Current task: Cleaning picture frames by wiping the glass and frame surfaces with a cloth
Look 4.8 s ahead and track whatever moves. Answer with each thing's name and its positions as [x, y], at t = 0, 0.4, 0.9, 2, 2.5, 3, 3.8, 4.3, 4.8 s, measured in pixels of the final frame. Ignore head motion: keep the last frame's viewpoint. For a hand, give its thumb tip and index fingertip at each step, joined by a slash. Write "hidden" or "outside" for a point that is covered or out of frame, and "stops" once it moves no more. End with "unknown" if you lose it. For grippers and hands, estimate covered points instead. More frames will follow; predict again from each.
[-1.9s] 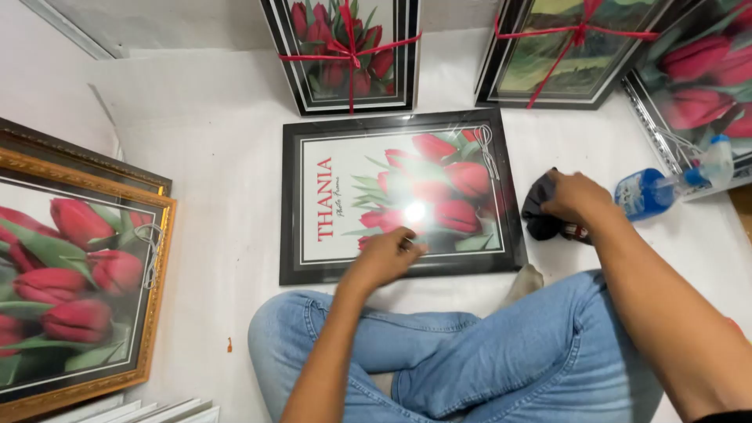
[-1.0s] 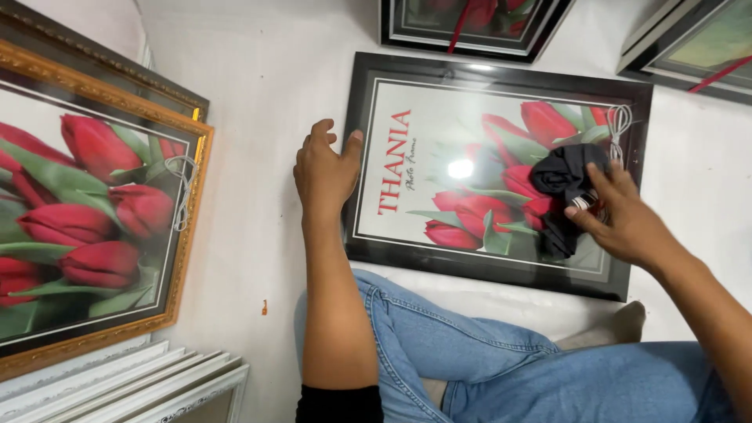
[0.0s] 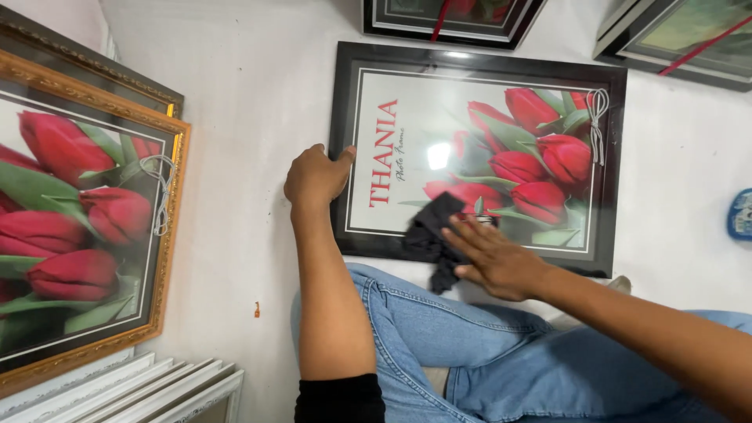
dark cleaning cloth with red and white print: [443, 237] [554, 177] [364, 142] [585, 89] [387, 116] [400, 141] [418, 252] [579, 225] [582, 142]
left hand: [348, 153]/[318, 154] [344, 150]/[332, 159] [333, 155]/[329, 155] [348, 163]/[329, 144] [328, 139]/[303, 145] [326, 137]/[299, 137] [356, 155]/[325, 151] stops
right hand: [461, 270]/[447, 233] [524, 209]/[556, 175] [360, 179]/[348, 147] [564, 112]/[586, 86] [384, 142]/[376, 113] [406, 169]/[388, 143] [451, 279]/[415, 270] [597, 254]/[576, 225] [573, 167]/[580, 132]

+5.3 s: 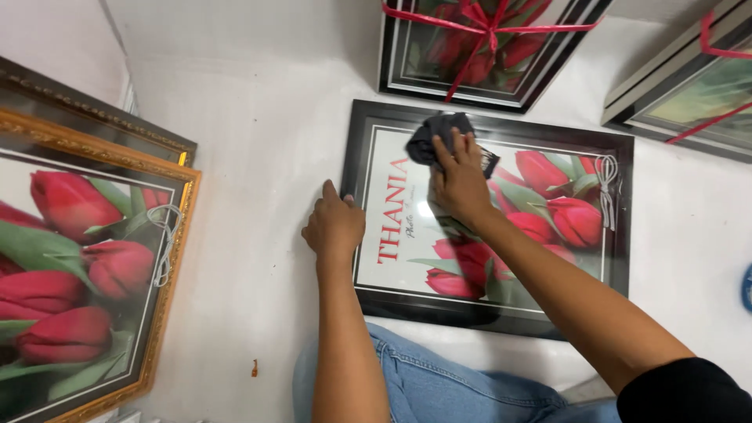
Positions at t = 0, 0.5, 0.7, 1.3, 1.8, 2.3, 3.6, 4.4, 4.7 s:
dark cleaning cloth with red and white print: [448, 148] [368, 213] [366, 149] [520, 157] [559, 167] [410, 198] [559, 308] [599, 276] [610, 266]
left hand: [346, 200]/[328, 190] [301, 148]/[292, 176] [311, 149]/[303, 167] [338, 169]/[296, 178] [293, 157]/[293, 187] [254, 163]/[259, 181] [400, 180]/[366, 173] [581, 307]/[606, 285] [606, 282]/[633, 263]
right hand: [436, 172]/[435, 138] [376, 245]/[352, 224] [370, 174]/[351, 147] [522, 184]/[511, 151] [553, 193]/[550, 160] [407, 223]/[386, 195] [581, 302]/[568, 281] [572, 255]/[556, 230] [573, 257]/[557, 233]

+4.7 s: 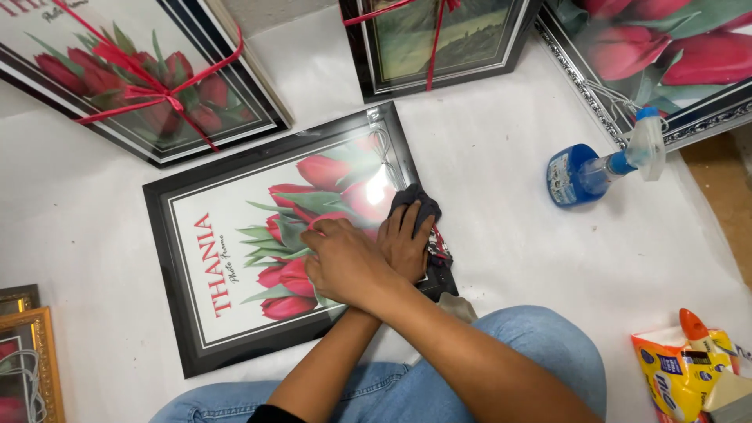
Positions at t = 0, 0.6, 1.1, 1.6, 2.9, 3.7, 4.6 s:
dark cleaning cloth with red and white print: [419, 223] [424, 243] [423, 254] [423, 254] [346, 149] [371, 225] [311, 310]
left hand: [425, 239]/[434, 213] [433, 269]/[437, 239] [421, 204]/[398, 171] [424, 204]/[403, 170] [361, 162]/[345, 129] [383, 241]/[374, 214] [330, 320]/[309, 288]
right hand: [306, 261]/[303, 239] [303, 263]/[297, 246] [303, 263]/[295, 248] [300, 267]/[299, 254] [288, 265]/[286, 251] [290, 264]/[297, 267] [308, 256]/[304, 249]

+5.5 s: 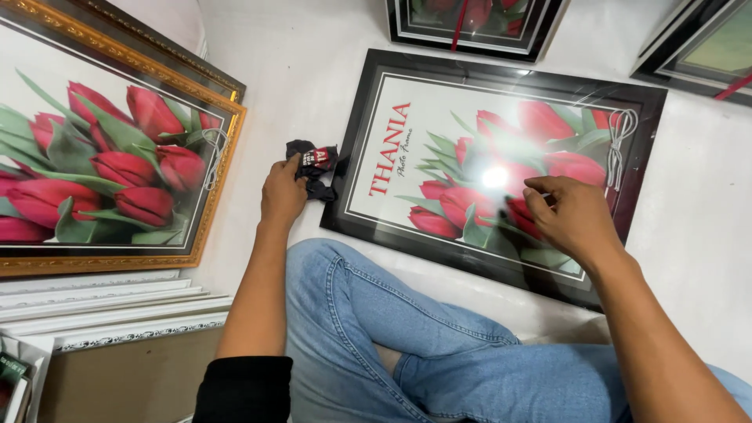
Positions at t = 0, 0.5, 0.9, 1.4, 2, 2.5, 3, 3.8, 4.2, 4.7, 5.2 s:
dark cleaning cloth with red and white print: [313, 167] [353, 158] [409, 77] [659, 94] [580, 226] [639, 250] [529, 271] [484, 246] [470, 186] [427, 164] [435, 158]
left hand: [301, 179]/[295, 156] [339, 161]/[344, 137] [402, 99]/[400, 68] [630, 124]/[655, 89] [565, 258]/[588, 218] [644, 265]/[665, 226] [565, 309]/[580, 286] [536, 276]/[523, 223] [502, 194]/[506, 152] [508, 132]/[476, 92] [483, 124]/[466, 98]
right hand: [533, 196]/[528, 188] [527, 201]/[523, 191] [507, 213]/[504, 205] [510, 250]/[514, 254] [524, 230]/[526, 234] [497, 237]/[504, 235] [516, 228]/[522, 234] [522, 218]/[530, 229] [535, 199]/[539, 212] [528, 197]/[530, 209] [528, 197]/[527, 209]

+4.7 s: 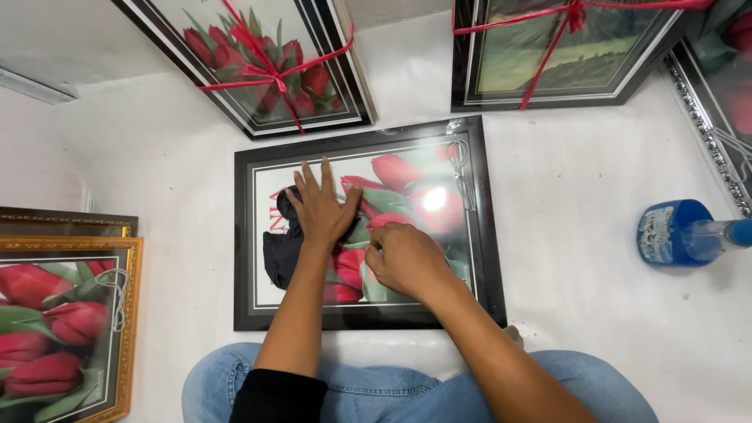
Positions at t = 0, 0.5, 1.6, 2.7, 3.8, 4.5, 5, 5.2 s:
dark cleaning cloth with red and white print: [296, 239] [301, 231] [301, 231] [312, 221] [451, 150] [371, 153] [252, 180] [238, 205]
left hand: [359, 186]/[324, 160] [344, 182]/[322, 166] [408, 125]/[403, 125] [340, 215]/[287, 209] [459, 150]/[446, 133] [392, 163]/[388, 137] [273, 183]/[262, 167] [258, 212]/[251, 193]
right hand: [367, 248]/[380, 255] [368, 248]/[378, 255] [374, 225]/[378, 230] [383, 214]/[384, 221] [379, 218]/[381, 225] [404, 232]/[407, 224] [402, 264]/[416, 238] [403, 263]/[416, 238]

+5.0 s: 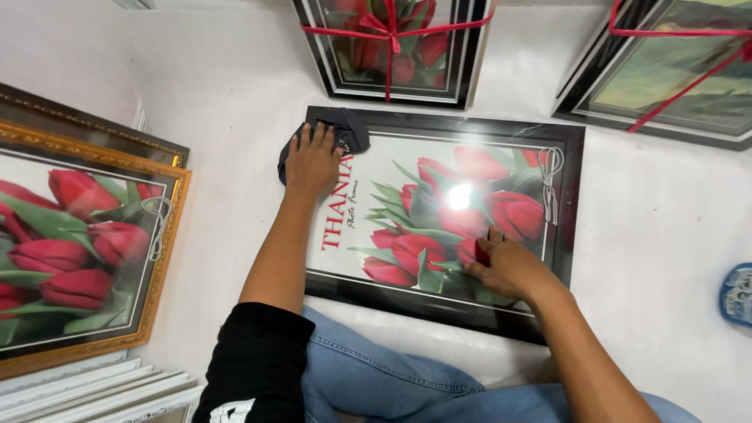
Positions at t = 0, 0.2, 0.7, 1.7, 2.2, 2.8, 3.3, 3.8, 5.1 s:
dark cleaning cloth with red and white print: [325, 141] [305, 165] [283, 251] [545, 322] [586, 272] [530, 201] [557, 159] [395, 151] [433, 234]
left hand: [340, 149]/[331, 130] [320, 175]/[315, 154] [289, 255]/[281, 244] [543, 327]/[552, 303] [563, 279]/[562, 247] [519, 214]/[514, 180] [555, 170]/[562, 144] [406, 158]/[402, 133] [431, 223]/[421, 200]
right hand: [467, 266]/[480, 242] [468, 265]/[481, 243] [477, 264]/[484, 244] [477, 242]/[480, 220] [453, 253]/[453, 234] [456, 240]/[457, 223] [485, 222]/[478, 207] [477, 227]/[469, 219] [453, 268]/[461, 219]

